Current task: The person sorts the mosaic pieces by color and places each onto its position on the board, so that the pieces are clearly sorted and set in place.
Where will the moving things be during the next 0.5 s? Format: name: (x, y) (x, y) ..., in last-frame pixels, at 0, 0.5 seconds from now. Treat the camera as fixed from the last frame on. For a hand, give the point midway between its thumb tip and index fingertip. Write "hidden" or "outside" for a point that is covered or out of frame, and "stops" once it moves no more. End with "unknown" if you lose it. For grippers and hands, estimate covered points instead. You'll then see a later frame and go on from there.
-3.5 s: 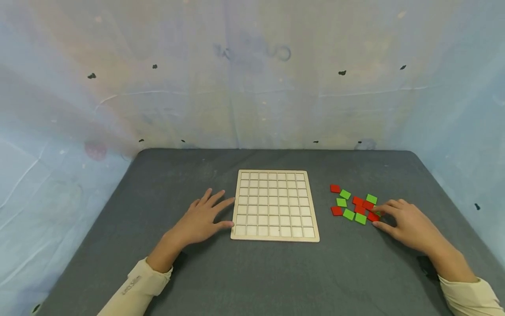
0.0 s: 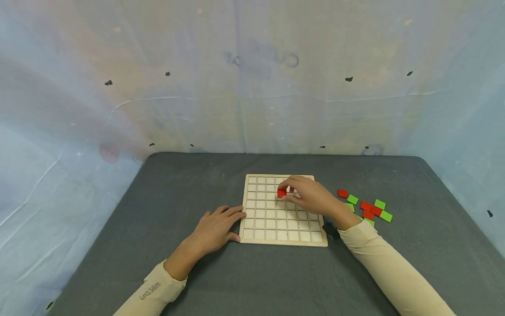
red square mosaic tile: (282, 193) (269, 191)
right hand: (278, 197) (265, 196)

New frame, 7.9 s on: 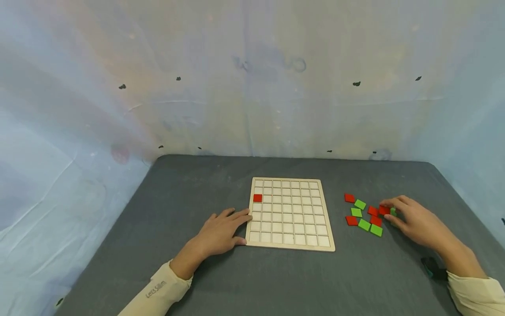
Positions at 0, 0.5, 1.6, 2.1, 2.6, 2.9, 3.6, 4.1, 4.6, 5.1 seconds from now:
red square mosaic tile: (383, 210) (378, 212) (351, 209) (339, 206) (332, 204) (326, 203) (311, 197) (302, 194) (293, 192) (284, 193)
right hand: (380, 214) (374, 216) (347, 211) (333, 207) (327, 206) (321, 205) (306, 200) (298, 196) (288, 195) (280, 196)

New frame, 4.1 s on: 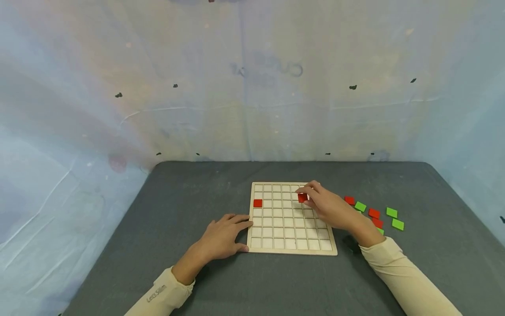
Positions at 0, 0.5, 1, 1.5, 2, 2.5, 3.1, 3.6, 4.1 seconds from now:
red square mosaic tile: (302, 197) (293, 196) (285, 197) (277, 197) (270, 197) (268, 201) stops
right hand: (298, 200) (288, 199) (280, 200) (272, 200) (265, 200) (263, 203) (262, 206) (264, 205) (266, 202)

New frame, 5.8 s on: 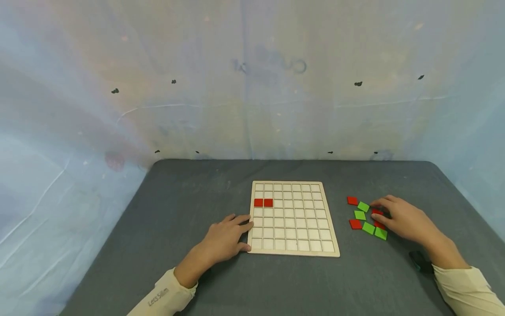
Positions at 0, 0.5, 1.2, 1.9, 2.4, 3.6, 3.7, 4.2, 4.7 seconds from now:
red square mosaic tile: (377, 212) (380, 212) (380, 211) (381, 211) (382, 211) (382, 208) (381, 208) (377, 205) (362, 203)
right hand: (368, 214) (376, 214) (377, 214) (378, 213) (379, 214) (379, 211) (378, 211) (374, 207) (358, 206)

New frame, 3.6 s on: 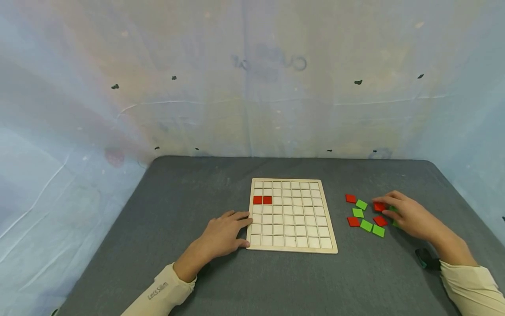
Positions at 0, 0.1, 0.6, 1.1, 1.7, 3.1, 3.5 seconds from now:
red square mosaic tile: (380, 206) (379, 206) (375, 203) (360, 202) (341, 201) (316, 202) (308, 197)
right hand: (377, 209) (376, 209) (372, 205) (356, 204) (336, 202) (313, 205) (305, 201)

